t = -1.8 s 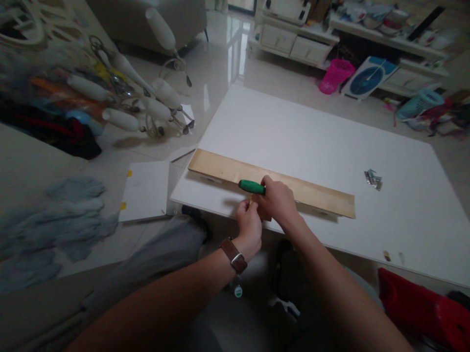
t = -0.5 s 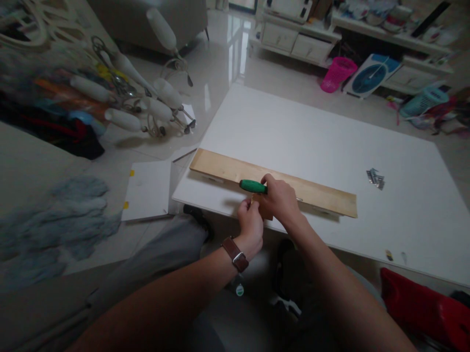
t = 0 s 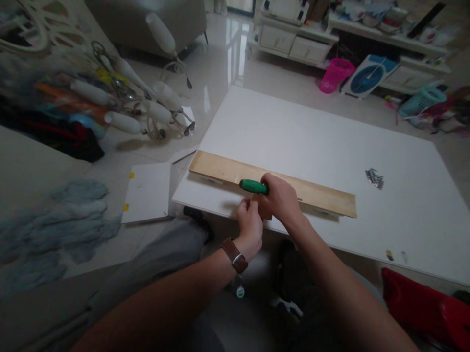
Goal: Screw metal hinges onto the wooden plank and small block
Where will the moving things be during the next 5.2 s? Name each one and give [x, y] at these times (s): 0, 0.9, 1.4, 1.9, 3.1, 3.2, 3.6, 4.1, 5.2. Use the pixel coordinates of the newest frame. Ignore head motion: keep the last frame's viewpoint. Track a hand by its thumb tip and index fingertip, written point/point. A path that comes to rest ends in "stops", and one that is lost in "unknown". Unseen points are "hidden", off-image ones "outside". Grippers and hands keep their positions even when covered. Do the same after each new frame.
green-handled screwdriver: [259, 188] [277, 185] [288, 186] [304, 207] [334, 204] [336, 203] [321, 195] [314, 188] [323, 179]
small wooden block with hinge: [264, 207] [270, 207] [271, 201] [260, 188] [282, 190] [290, 195] [292, 198] [289, 189] [287, 192]
left hand: [256, 202]/[257, 200] [268, 198]/[268, 199] [277, 195]/[275, 198] [258, 183]/[257, 182] [284, 184]/[284, 186] [291, 193]/[293, 192] [298, 199]/[299, 185] [291, 199]/[292, 176] [277, 197]/[288, 192]
right hand: [261, 191]/[261, 187] [283, 191]/[277, 187] [287, 192]/[284, 189] [303, 209]/[299, 208] [318, 204]/[312, 203] [319, 200]/[311, 195] [306, 196]/[299, 196] [301, 191]/[297, 191] [317, 186]/[317, 187]

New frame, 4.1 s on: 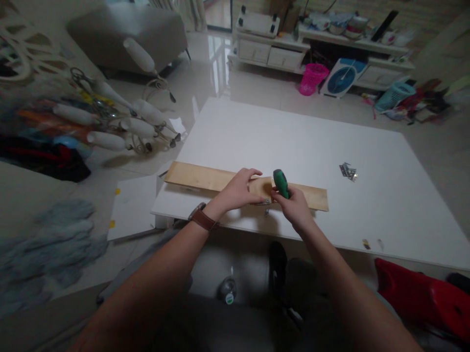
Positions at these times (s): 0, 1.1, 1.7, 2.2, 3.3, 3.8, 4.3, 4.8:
green-handled screwdriver: [283, 187] [288, 177] [307, 171] [306, 174] [301, 174] stops
left hand: [263, 199]/[262, 177] [253, 199]/[262, 193] [252, 194]/[262, 192] stops
right hand: [270, 191]/[269, 191] [283, 185]/[285, 185] [292, 173]/[294, 167] [291, 177]/[293, 174] [287, 177]/[291, 176] [285, 179]/[292, 178] [286, 179]/[293, 180] [285, 180]/[293, 182]

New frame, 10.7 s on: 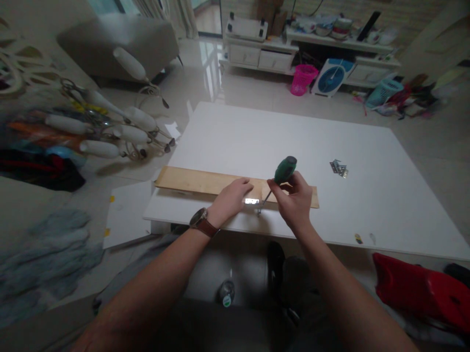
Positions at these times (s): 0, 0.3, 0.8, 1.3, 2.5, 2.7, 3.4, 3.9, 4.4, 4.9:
green-handled screwdriver: [281, 175] [281, 175] [281, 175] [281, 175] [278, 176] [277, 177] [272, 182] [270, 179] [274, 180] [275, 182]
right hand: [270, 181]/[276, 181] [269, 181]/[276, 181] [269, 182]/[275, 181] [269, 182]/[275, 181] [267, 182]/[273, 182] [265, 183]/[271, 183] [259, 187]/[269, 184] stops

